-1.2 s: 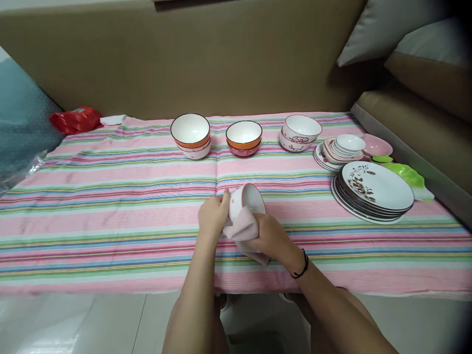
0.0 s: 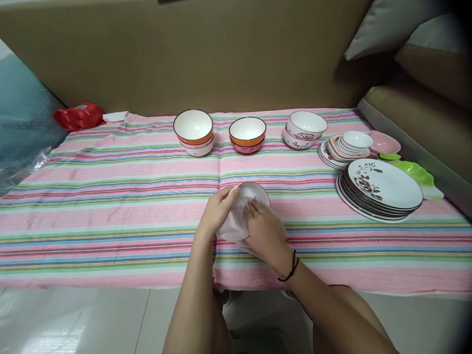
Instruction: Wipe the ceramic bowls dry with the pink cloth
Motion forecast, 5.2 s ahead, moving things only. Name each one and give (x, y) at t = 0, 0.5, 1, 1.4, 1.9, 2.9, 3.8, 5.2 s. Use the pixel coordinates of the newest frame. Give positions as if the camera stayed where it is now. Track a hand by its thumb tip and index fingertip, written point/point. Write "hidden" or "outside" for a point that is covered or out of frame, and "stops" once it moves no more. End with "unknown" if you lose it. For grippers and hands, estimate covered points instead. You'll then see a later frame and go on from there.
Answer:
pink cloth: (237, 225) (238, 229) (239, 226) (238, 232) (240, 226) (239, 222) (234, 235) (247, 220)
left hand: (239, 188)/(243, 197) (238, 188)/(233, 204) (243, 190)/(247, 195) (238, 187)/(237, 200) (239, 184)/(238, 199) (248, 190)/(253, 192) (240, 182)/(244, 190) (243, 193)/(237, 206)
right hand: (239, 228)/(243, 206) (235, 231)/(225, 209) (247, 232)/(237, 201) (242, 234)/(230, 221) (251, 231)/(244, 217) (236, 231)/(243, 197) (243, 237)/(230, 218) (246, 224)/(249, 202)

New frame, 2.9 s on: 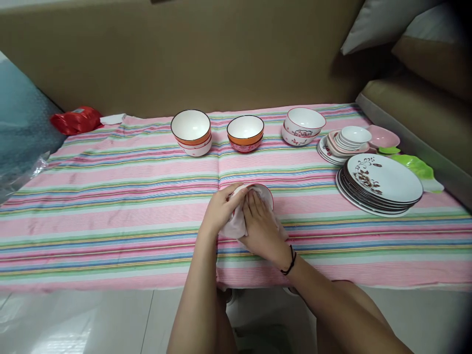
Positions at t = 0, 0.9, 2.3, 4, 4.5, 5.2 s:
white bowl with red rim and floral pattern: (254, 201) (251, 200) (251, 196) (218, 182) stops
pink cloth: (240, 221) (235, 234) (247, 218) hidden hidden (295, 208)
left hand: (247, 188)/(252, 191) (239, 181)/(244, 189) (243, 192)/(237, 205) (195, 178)/(202, 174) (195, 178)/(203, 173) (196, 177)/(206, 173)
right hand: (237, 230)/(242, 196) (244, 236)/(230, 217) (247, 222)/(249, 201) unknown

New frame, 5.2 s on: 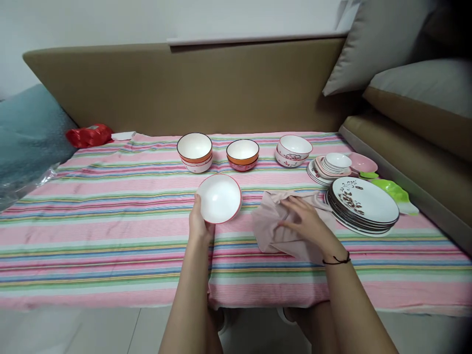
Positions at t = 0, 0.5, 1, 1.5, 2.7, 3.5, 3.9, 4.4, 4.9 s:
white bowl with red rim and floral pattern: (219, 199) (256, 205) (291, 189) (306, 133) (294, 140) (297, 140) stops
pink cloth: (288, 225) (286, 227) (286, 227) (286, 227) (286, 224) (288, 220) (283, 220) (276, 217) (275, 223)
left hand: (197, 193)/(206, 189) (238, 200)/(243, 200) (258, 215)/(253, 199) (250, 224)/(252, 210) (248, 220)/(253, 211) (254, 213)/(257, 213) (251, 214)/(255, 209) (248, 217)/(251, 209) (254, 246)/(254, 216)
right hand: (278, 220)/(280, 202) (262, 209)/(260, 202) (300, 191)/(298, 192) (314, 137)/(310, 141) (321, 132)/(318, 137) (276, 209)/(270, 207) (271, 209)/(267, 214) (268, 209)/(265, 207) (262, 216)/(264, 222)

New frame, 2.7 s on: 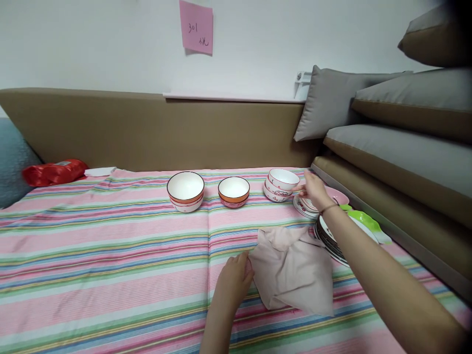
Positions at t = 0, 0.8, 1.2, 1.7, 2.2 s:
pink cloth: (292, 269) (293, 265) (290, 267) (280, 263) (280, 269)
left hand: (250, 268)/(253, 254) (256, 258)/(258, 257) (255, 262)/(257, 253) (250, 265)/(252, 253) (263, 304)/(255, 261)
right hand: (305, 174)/(303, 177) (278, 252)/(272, 250) (274, 252)/(270, 259) (270, 252)/(266, 249) (264, 261)/(266, 267)

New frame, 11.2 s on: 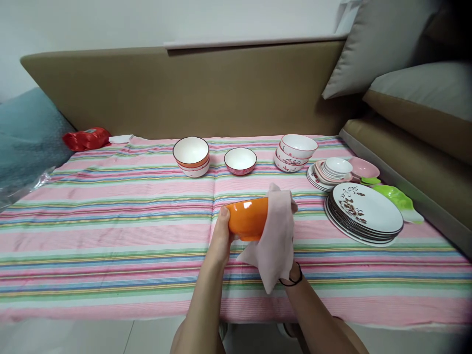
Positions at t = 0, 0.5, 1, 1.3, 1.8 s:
pink cloth: hidden (279, 235) (267, 233) (270, 230) (263, 232)
left hand: (224, 204)/(239, 206) (218, 203)/(235, 204) (227, 203)/(242, 208) (235, 206)/(243, 211) (220, 201)/(239, 205)

